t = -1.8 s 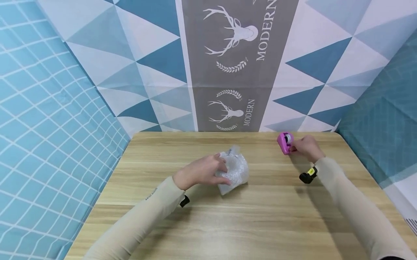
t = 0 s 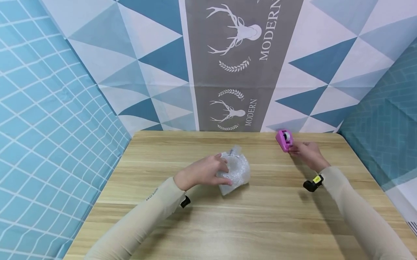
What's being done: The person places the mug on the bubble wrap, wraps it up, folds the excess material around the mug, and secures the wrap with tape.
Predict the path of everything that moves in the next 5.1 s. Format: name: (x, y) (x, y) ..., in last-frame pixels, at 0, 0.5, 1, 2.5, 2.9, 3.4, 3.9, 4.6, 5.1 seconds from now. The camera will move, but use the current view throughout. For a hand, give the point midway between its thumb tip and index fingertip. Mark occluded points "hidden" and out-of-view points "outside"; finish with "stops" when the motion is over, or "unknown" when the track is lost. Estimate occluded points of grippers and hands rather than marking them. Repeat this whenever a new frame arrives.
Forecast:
right hand: (292, 144) (292, 145) (293, 146) (289, 152) (290, 152) (288, 151) (259, 165) (243, 182) (242, 181)

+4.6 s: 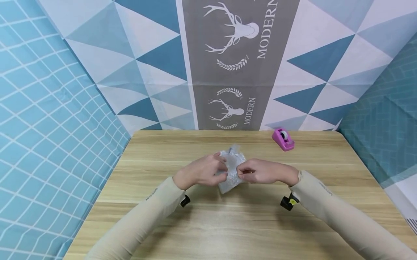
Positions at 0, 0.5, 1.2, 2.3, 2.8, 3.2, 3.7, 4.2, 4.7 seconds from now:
right hand: (241, 180) (241, 179) (245, 176) (243, 170) (240, 172) (240, 172) (239, 171) (240, 173) (242, 160)

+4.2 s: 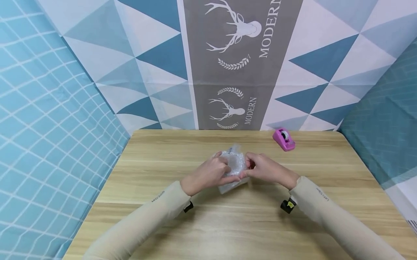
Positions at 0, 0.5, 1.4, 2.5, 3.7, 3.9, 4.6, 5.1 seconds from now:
left hand: (228, 180) (225, 182) (235, 174) (229, 172) (232, 169) (232, 169) (231, 172) (231, 173)
right hand: (241, 173) (243, 161) (240, 164) (236, 166) (239, 168) (239, 168) (246, 161) (276, 141)

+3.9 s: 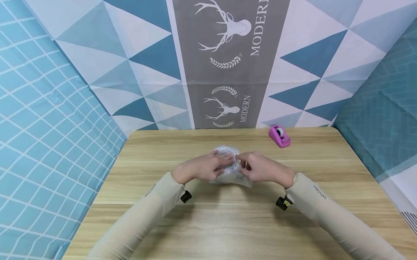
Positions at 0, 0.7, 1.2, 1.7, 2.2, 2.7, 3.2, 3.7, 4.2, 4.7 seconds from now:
right hand: (234, 165) (240, 158) (270, 139) (283, 133) (284, 136) (284, 138) (284, 140) (285, 141) (286, 138) (284, 136)

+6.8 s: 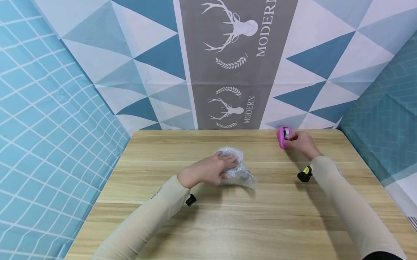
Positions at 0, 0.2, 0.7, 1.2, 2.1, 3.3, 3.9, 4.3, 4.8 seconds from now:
right hand: (285, 142) (285, 141) (290, 139) (284, 141) (287, 143) (285, 146) (284, 147) (284, 148) (282, 150)

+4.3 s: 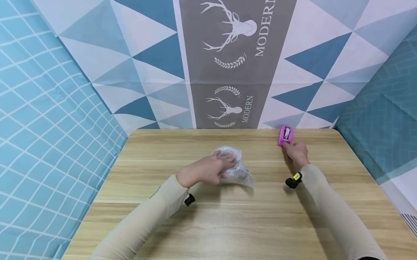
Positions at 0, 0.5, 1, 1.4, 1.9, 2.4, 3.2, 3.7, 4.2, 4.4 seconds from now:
left hand: (228, 171) (228, 172) (229, 172) (232, 169) (232, 169) (233, 165) (234, 166) (234, 167) stops
right hand: (282, 147) (280, 150) (255, 154) (239, 169) (233, 175) stops

